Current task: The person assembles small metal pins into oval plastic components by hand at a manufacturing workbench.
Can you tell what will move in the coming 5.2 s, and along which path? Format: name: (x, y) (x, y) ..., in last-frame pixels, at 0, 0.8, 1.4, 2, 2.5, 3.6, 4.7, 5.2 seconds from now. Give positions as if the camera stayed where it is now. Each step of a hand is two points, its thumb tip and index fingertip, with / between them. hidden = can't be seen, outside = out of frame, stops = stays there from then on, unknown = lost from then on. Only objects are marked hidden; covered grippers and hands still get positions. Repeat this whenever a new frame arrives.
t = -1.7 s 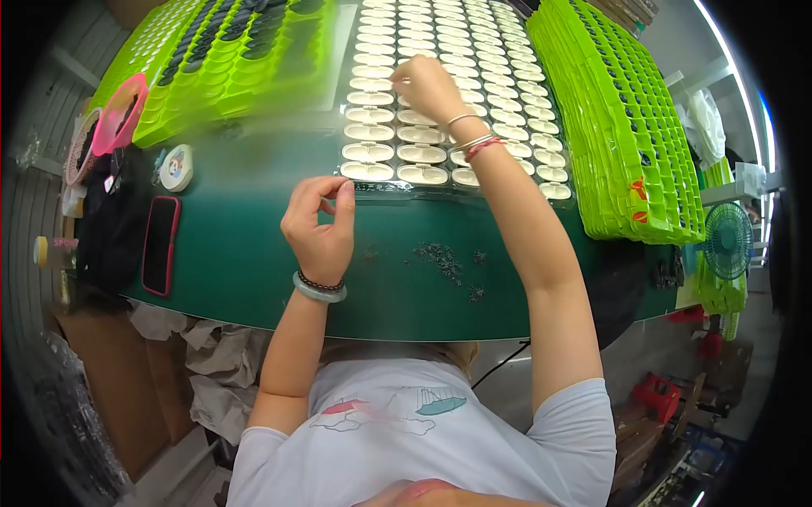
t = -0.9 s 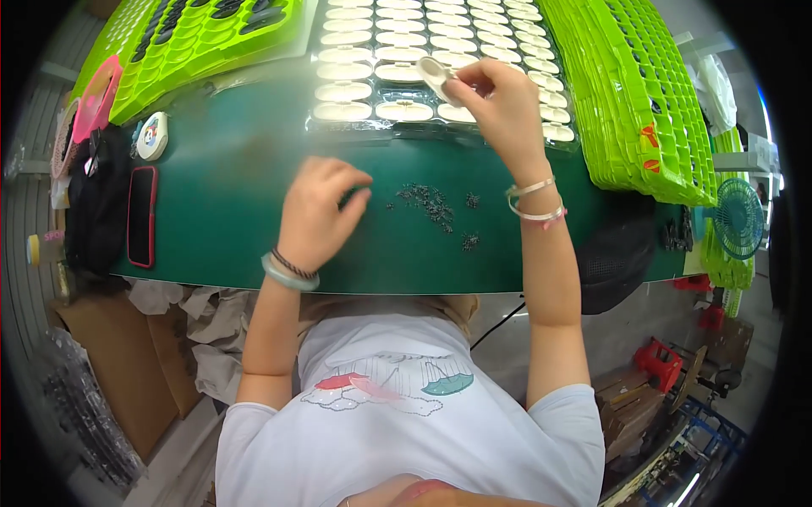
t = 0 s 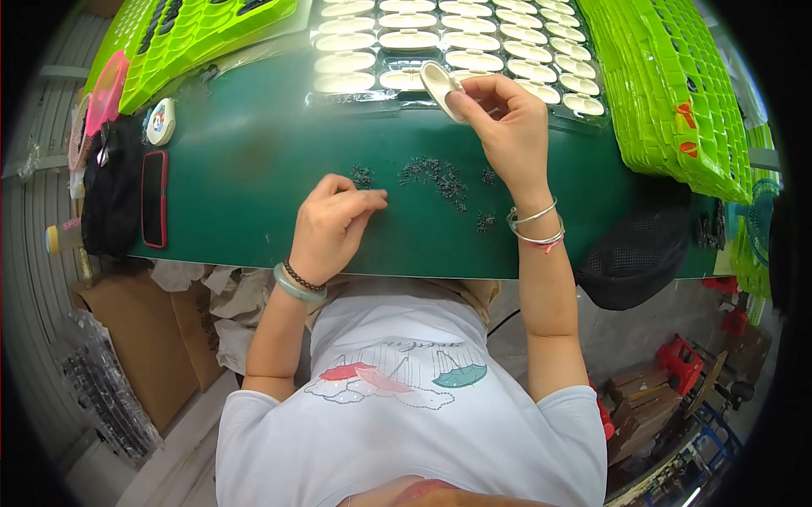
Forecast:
cream oval plastic component: (443, 91) (416, 111) (398, 117) (394, 111) (395, 110) (395, 111) (408, 60) (408, 60)
cream oval plastic component: (409, 39) (409, 39) (409, 39) (409, 39) (409, 39) (409, 39) (407, 41) (434, 69)
left hand: (366, 204)/(377, 198) (372, 196)/(369, 191) (386, 133)/(378, 124) (394, 128)/(390, 119) (400, 124)/(398, 118) (404, 127)/(398, 122) (359, 177)/(358, 170) (402, 188)/(400, 183)
right hand: (452, 95)/(456, 89) (428, 115)/(434, 108) (413, 127)/(417, 115) (412, 127)/(418, 114) (415, 130)/(418, 118) (416, 129)/(418, 118) (417, 35)/(419, 30) (450, 70)/(458, 67)

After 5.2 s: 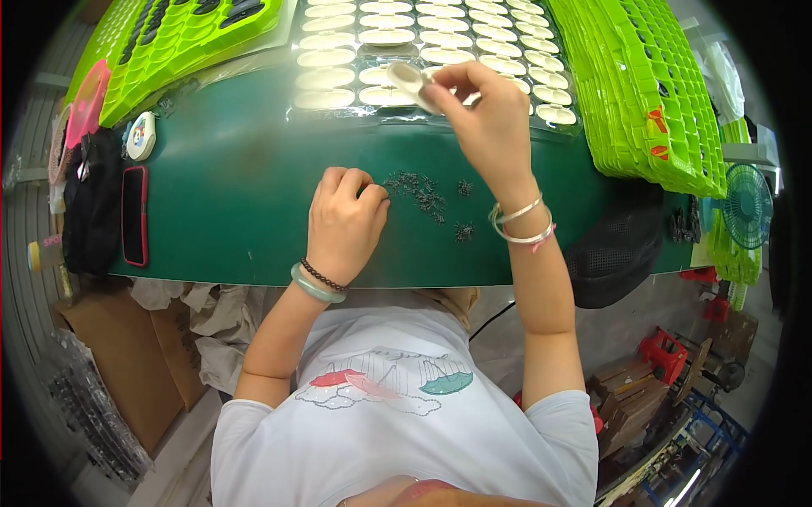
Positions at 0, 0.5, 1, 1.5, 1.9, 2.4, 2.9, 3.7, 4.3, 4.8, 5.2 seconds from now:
cream oval plastic component: (414, 85) (430, 112) (424, 116) (392, 122) (390, 121) (389, 121) (389, 121) (387, 121) (397, 121) (389, 58) (388, 55)
left hand: (381, 202)/(379, 197) (370, 222)/(374, 217) (382, 201)/(382, 193) (390, 145)/(390, 134) (386, 142)/(388, 132) (386, 141)/(385, 132) (385, 140)/(386, 130) (385, 140)/(385, 131) (374, 145)/(370, 133) (302, 194)/(298, 187) (350, 229)/(350, 216)
right hand: (429, 86)/(436, 82) (439, 117)/(442, 110) (430, 120)/(435, 115) (402, 143)/(406, 127) (403, 145)/(406, 131) (402, 145)/(404, 132) (403, 145)/(404, 131) (400, 146)/(402, 132) (412, 132)/(413, 120) (401, 49)/(402, 45) (396, 23)/(400, 23)

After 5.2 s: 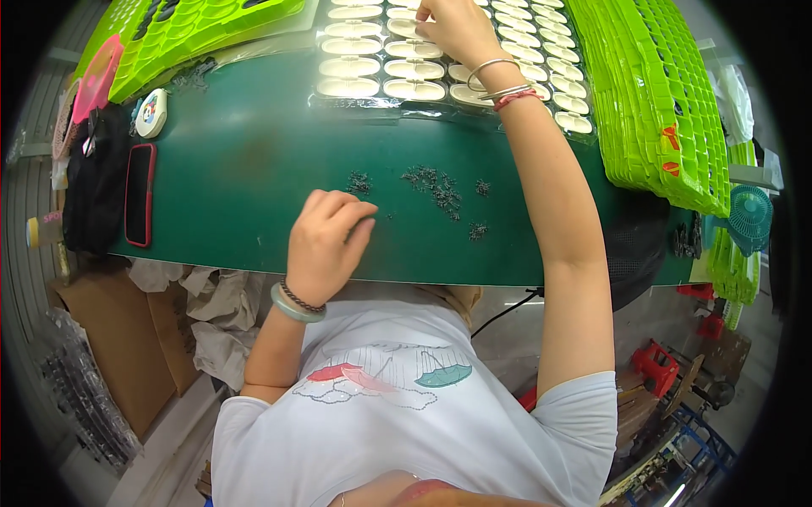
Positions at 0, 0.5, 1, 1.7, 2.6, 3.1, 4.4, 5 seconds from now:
cream oval plastic component: (410, 29) (448, 95) (455, 116) (419, 122) (416, 119) (415, 120) (417, 32) (417, 32)
cream oval plastic component: (403, 14) (403, 14) (403, 14) (403, 14) (403, 14) (403, 14) (419, 8) (497, 100)
left hand: (365, 221)/(366, 208) (377, 216)/(386, 214) (390, 220)/(381, 217) (417, 144)/(416, 138) (416, 134)/(415, 131) (418, 140)/(416, 131) (345, 184)/(350, 170) (319, 164)/(313, 145)
right hand: (425, 19)/(428, 19) (459, 96)/(466, 90) (464, 122)/(467, 115) (434, 141)/(439, 131) (431, 144)/(436, 135) (431, 144)/(437, 134) (430, 3)/(435, 3) (501, 105)/(505, 99)

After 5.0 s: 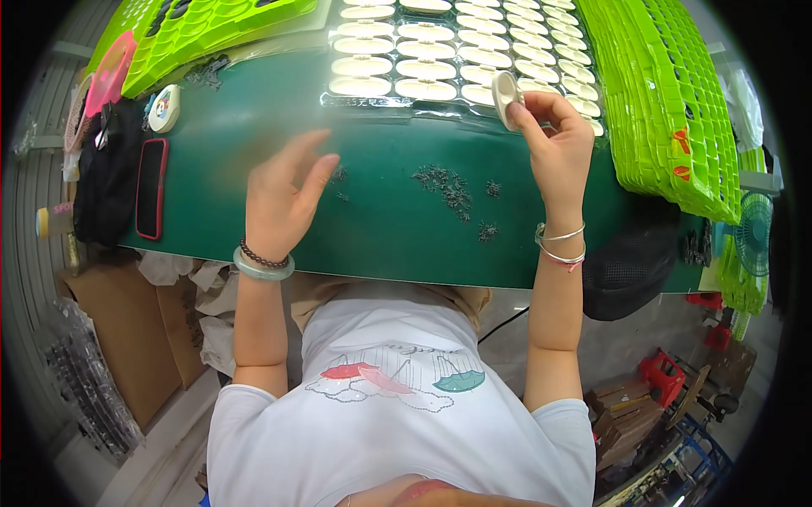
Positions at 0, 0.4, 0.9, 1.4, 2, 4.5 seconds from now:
cream oval plastic component: (506, 99) (498, 103) (495, 106) (496, 109) (442, 128) (433, 123)
left hand: (329, 161)/(323, 143) (322, 183)/(319, 171) (343, 190)/(346, 178) (340, 171)/(350, 159) (391, 168)/(394, 162) (430, 142)/(428, 134)
right hand: (510, 104)/(514, 99) (503, 107)/(507, 102) (501, 108)/(505, 103) (498, 111)/(503, 105) (455, 135)/(458, 126) (445, 145)/(451, 138)

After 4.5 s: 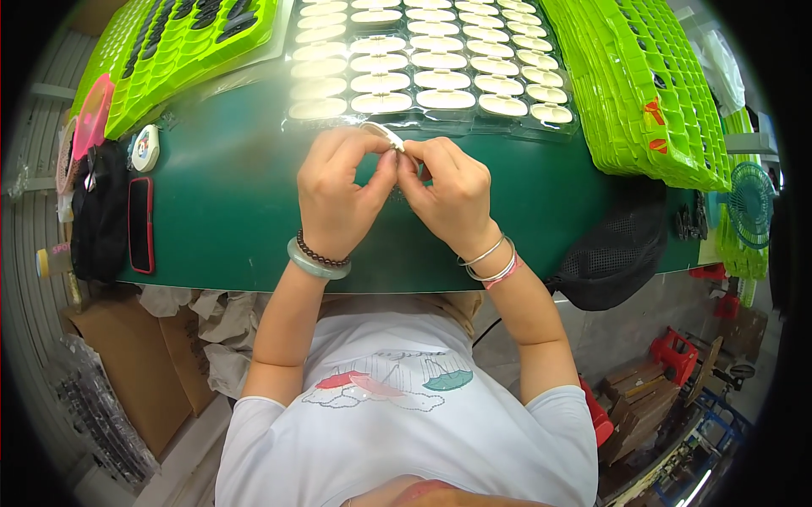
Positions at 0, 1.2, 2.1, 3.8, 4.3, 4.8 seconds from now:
cream oval plastic component: (383, 137) (368, 141) (382, 138) (364, 142) stops
left hand: (388, 156)/(383, 148) (373, 173)/(375, 158) (336, 181)/(327, 175) (367, 158)/(360, 150) stops
right hand: (405, 156)/(408, 149) (387, 157)/(392, 151) (401, 143)/(405, 139) unknown

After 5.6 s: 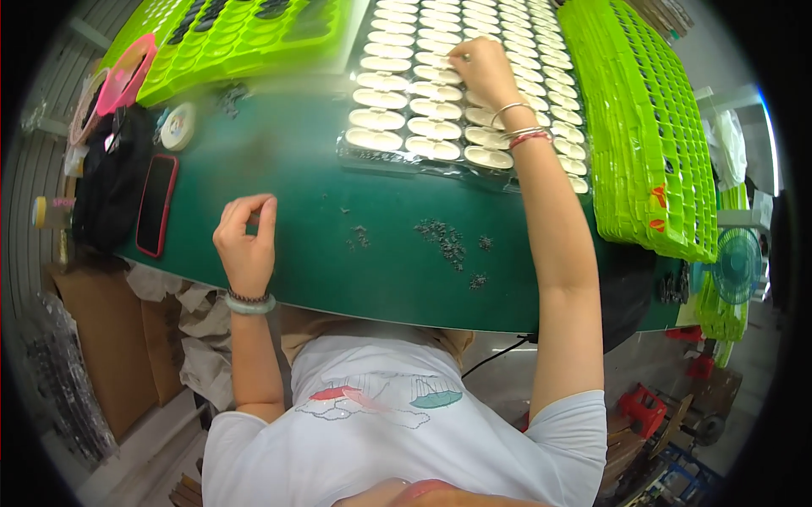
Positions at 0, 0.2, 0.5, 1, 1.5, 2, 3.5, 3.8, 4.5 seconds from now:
cream oval plastic component: (435, 60) (441, 57) (444, 45) (463, 146) (423, 181) (427, 177) (421, 177) stops
left hand: (271, 201)/(270, 198) (289, 193)/(289, 185) (318, 197)/(324, 187) (325, 204)/(324, 198) (407, 203)/(409, 195) (421, 201)/(424, 190) (414, 192)/(414, 189) (412, 193)/(412, 191) (411, 195)/(406, 192)
right hand: (448, 61)/(451, 57) (448, 58)/(451, 52) (465, 46)/(470, 43) (478, 152)/(483, 153) (435, 194)/(439, 183) (433, 200)/(439, 181) (428, 201)/(435, 184) stops

